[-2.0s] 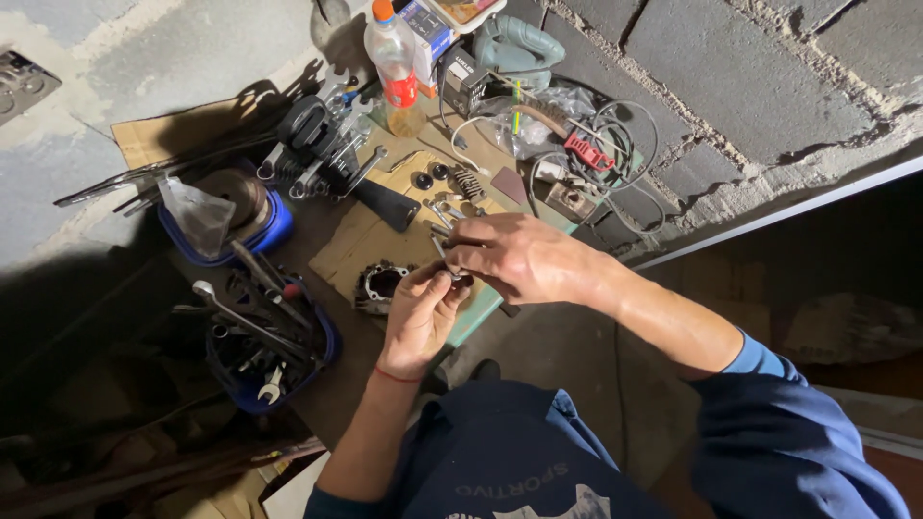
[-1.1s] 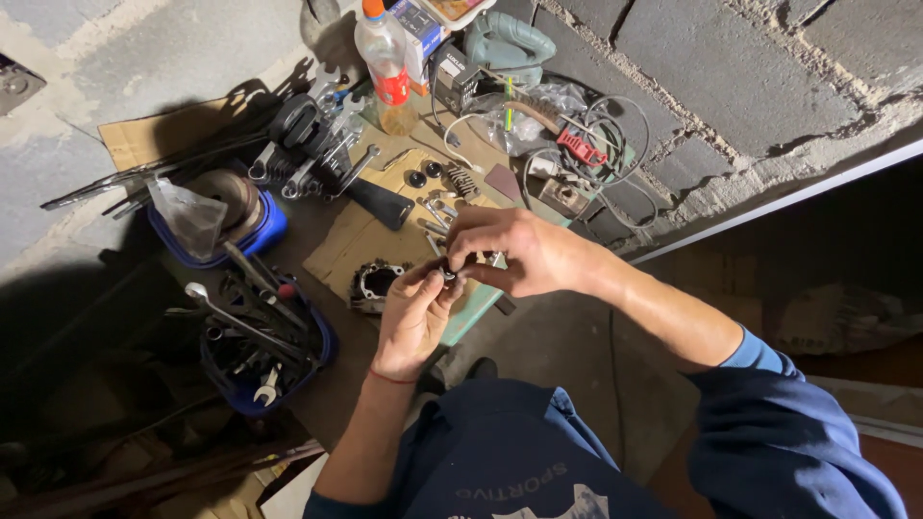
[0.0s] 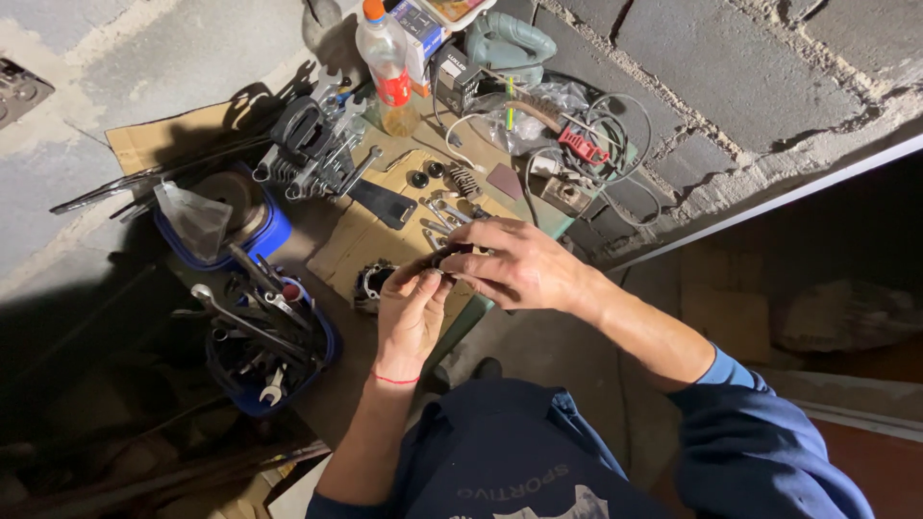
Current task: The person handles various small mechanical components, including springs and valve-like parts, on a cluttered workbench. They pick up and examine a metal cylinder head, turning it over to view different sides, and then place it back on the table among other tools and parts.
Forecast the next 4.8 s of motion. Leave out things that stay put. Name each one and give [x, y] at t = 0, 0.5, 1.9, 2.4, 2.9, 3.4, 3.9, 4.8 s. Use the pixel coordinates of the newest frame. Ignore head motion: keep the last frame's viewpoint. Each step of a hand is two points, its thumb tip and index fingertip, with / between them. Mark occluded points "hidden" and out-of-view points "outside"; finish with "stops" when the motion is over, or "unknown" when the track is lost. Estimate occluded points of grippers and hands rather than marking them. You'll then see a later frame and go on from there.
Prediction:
engine valve with retainer: [437, 270] [445, 269] [444, 283] [438, 277] [436, 277] [427, 267] [409, 251] [460, 199]
left hand: [432, 275]/[431, 256] [433, 276]/[440, 261] [431, 281]/[443, 279] [430, 283]/[441, 273] [428, 277]/[438, 269] [419, 271]/[430, 260] [401, 260]/[414, 250] [448, 196]/[453, 191]
right hand: [464, 282]/[444, 263] [489, 286]/[446, 265] [461, 292]/[454, 279] [473, 301]/[447, 272] [457, 300]/[441, 268] [444, 282]/[436, 256] [419, 267]/[416, 243] [468, 199]/[476, 180]

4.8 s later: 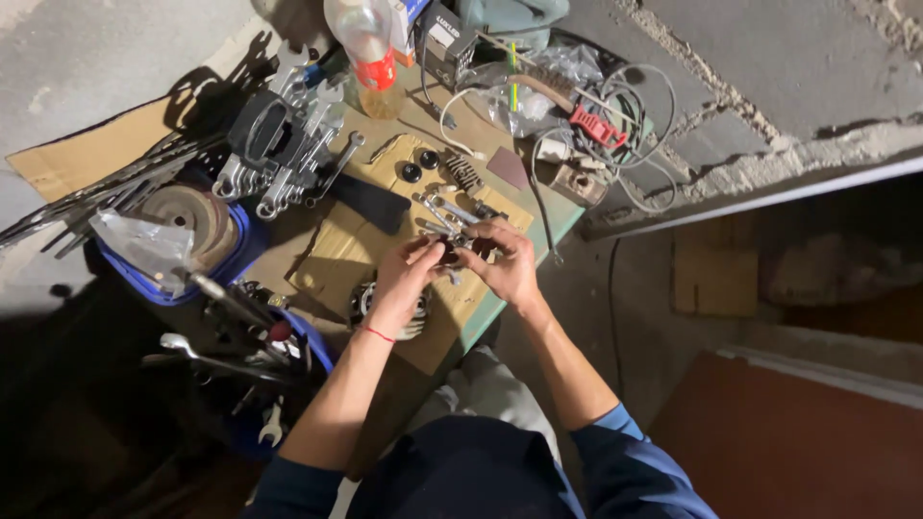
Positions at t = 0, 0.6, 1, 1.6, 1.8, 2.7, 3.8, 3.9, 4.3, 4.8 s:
metal cylinder head: [389, 308] [389, 308] [389, 308] [389, 308] [389, 308] [390, 297] [388, 288] stops
large outer valve spring: hidden hidden [468, 230] [508, 287] [513, 292] [460, 314] [421, 293] [422, 290] [422, 294] [418, 299]
engine valve with retainer: [448, 252] [439, 198] [419, 164] hidden hidden hidden hidden hidden hidden hidden
left hand: [435, 248]/[439, 237] [448, 200]/[436, 185] [422, 171]/[419, 155] [431, 169]/[429, 172] [432, 170]/[429, 173] [394, 280]/[386, 274] [412, 318]/[400, 302] [413, 316]/[402, 299] [398, 304]/[403, 298] [400, 314]/[397, 297]
right hand: [458, 255]/[466, 234] [443, 209]/[447, 189] [452, 227]/[464, 212] [494, 283]/[501, 272] [497, 286]/[504, 277] [448, 312]/[453, 306] [412, 300]/[411, 293] [413, 300]/[413, 294] [416, 302]/[416, 292] [413, 308]/[414, 297]

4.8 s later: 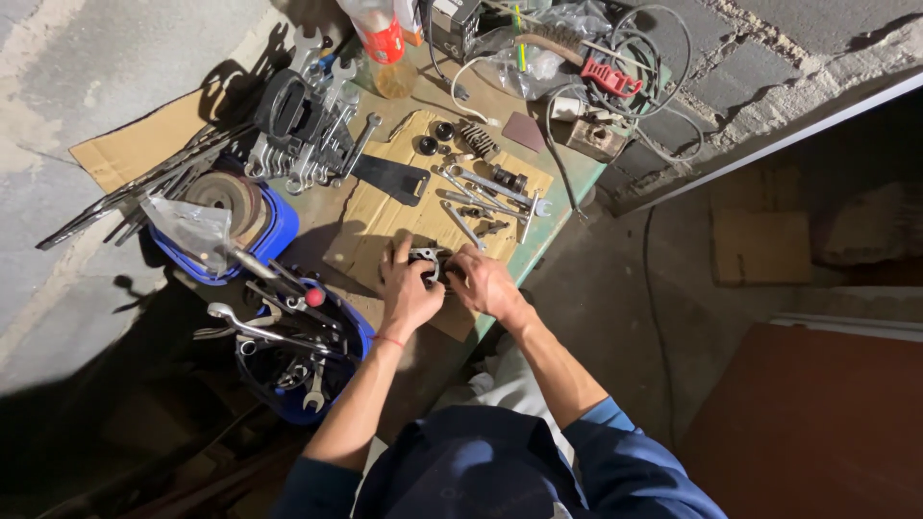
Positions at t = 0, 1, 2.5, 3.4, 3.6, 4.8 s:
metal cylinder head: [424, 267] [420, 270] [408, 284] stops
large outer valve spring: [454, 268] [452, 265] [436, 280] [440, 246] [444, 248] [404, 193]
small inner valve spring: hidden hidden [452, 265] hidden hidden [450, 326]
left hand: [438, 286]/[434, 271] [428, 300]/[425, 238] [432, 301]/[417, 261] [436, 284]/[421, 232] [425, 286]/[414, 198] [386, 206]/[388, 174]
right hand: [450, 278]/[450, 267] [462, 271]/[467, 261] [470, 271]/[456, 251] [452, 270]/[463, 246] [455, 269]/[465, 249] [455, 335]/[454, 324]

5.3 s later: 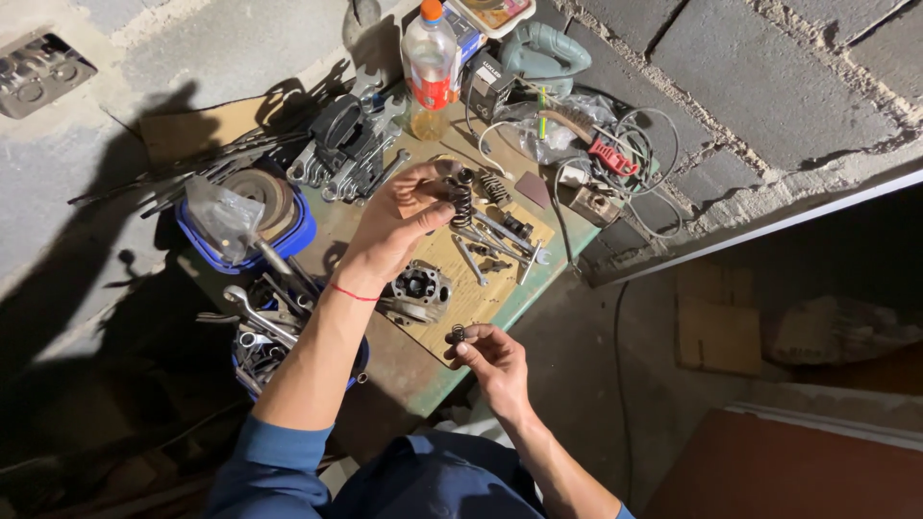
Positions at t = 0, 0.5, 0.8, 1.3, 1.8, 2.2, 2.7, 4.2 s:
large outer valve spring: [461, 203] [486, 179] [491, 192] [484, 215] [479, 217] [474, 213] [474, 205] [446, 266]
small inner valve spring: [457, 336] [459, 338] [459, 338] [515, 250] [504, 223] [499, 221] [485, 234] [459, 264]
left hand: [447, 216]/[447, 169] [472, 190]/[472, 142] [478, 203]/[481, 154] [470, 220]/[471, 179] [467, 220]/[465, 180] [462, 221]/[462, 180] [459, 215]/[455, 172] [453, 270]/[454, 251]
right hand: [462, 346]/[462, 336] [463, 349]/[465, 340] [464, 349]/[464, 342] [533, 254]/[514, 251] [524, 223]/[498, 223] [521, 221]/[492, 218] [498, 246]/[489, 235] [466, 273]/[460, 264]

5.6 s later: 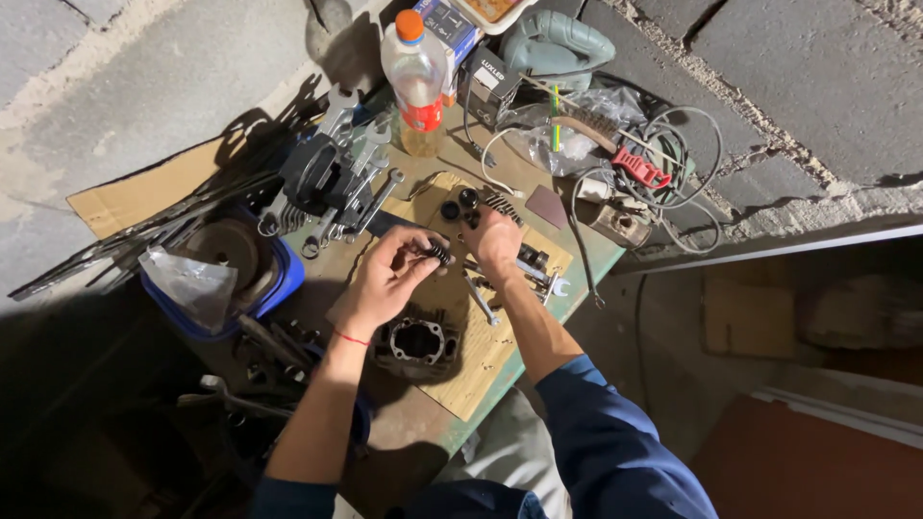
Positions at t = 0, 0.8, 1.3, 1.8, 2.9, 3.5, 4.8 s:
large outer valve spring: [436, 252] [431, 264] [458, 303] [458, 315] [403, 231] [427, 226] [299, 234]
engine valve with retainer: [472, 219] [494, 245] [488, 312] [482, 317] [415, 229] [437, 226] [310, 231]
left hand: [431, 262]/[425, 248] [441, 279]/[439, 253] [474, 321]/[472, 266] [475, 328]/[475, 294] [418, 247]/[415, 224] [444, 241]/[436, 218] [319, 244]/[306, 221]
right hand: [461, 222]/[474, 215] [480, 249]/[492, 235] [486, 327]/[488, 301] [484, 339]/[484, 312] [487, 375]/[494, 361] [482, 356]/[487, 346] [386, 210]/[431, 207]

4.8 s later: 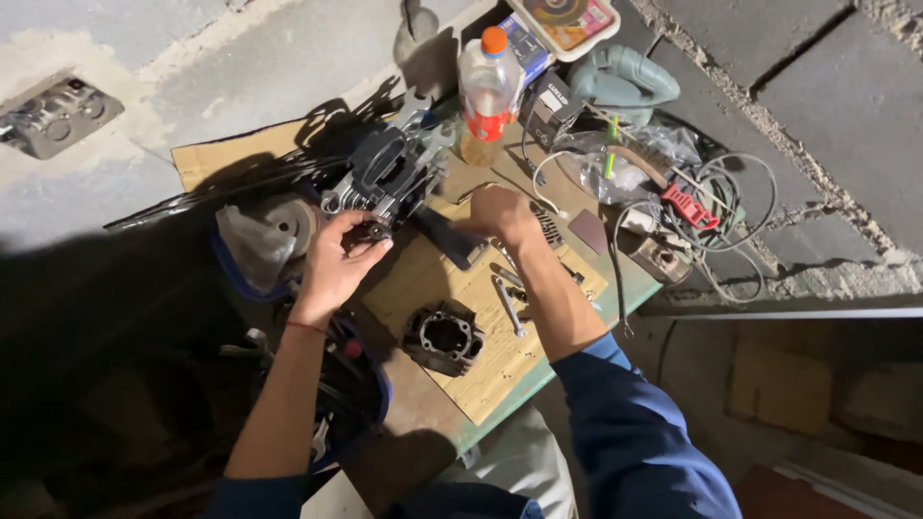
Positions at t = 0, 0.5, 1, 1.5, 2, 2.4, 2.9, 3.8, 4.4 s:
large outer valve spring: [369, 232] [365, 262] [372, 252] [384, 255] [400, 259] [390, 263] [399, 272] [468, 245] [475, 247]
engine valve with retainer: [379, 231] [378, 256] [379, 250] [393, 251] [409, 257] [399, 261] [407, 268] [470, 246] [482, 249]
small combination wrench: [425, 190] [429, 188] [387, 244] [406, 293] stops
wrench set in black holder: [388, 167] [388, 167] [388, 167] [388, 167] [376, 166] [373, 169] [355, 165] [371, 166] [371, 166]
left hand: [385, 244]/[377, 221] [387, 270]/[378, 251] [387, 264]/[379, 245] [404, 264]/[394, 246] [417, 273]/[409, 251] [407, 275]/[397, 254] [416, 283]/[407, 264] [479, 256]/[475, 241] [482, 257]/[481, 240]
right hand: [444, 225]/[484, 229] [443, 193]/[433, 181] [413, 253]/[422, 252] [469, 253]/[462, 254] [391, 160]/[355, 124] [402, 186]/[363, 141] [389, 186]/[334, 129] [536, 365]/[554, 347] [532, 386]/[547, 370]

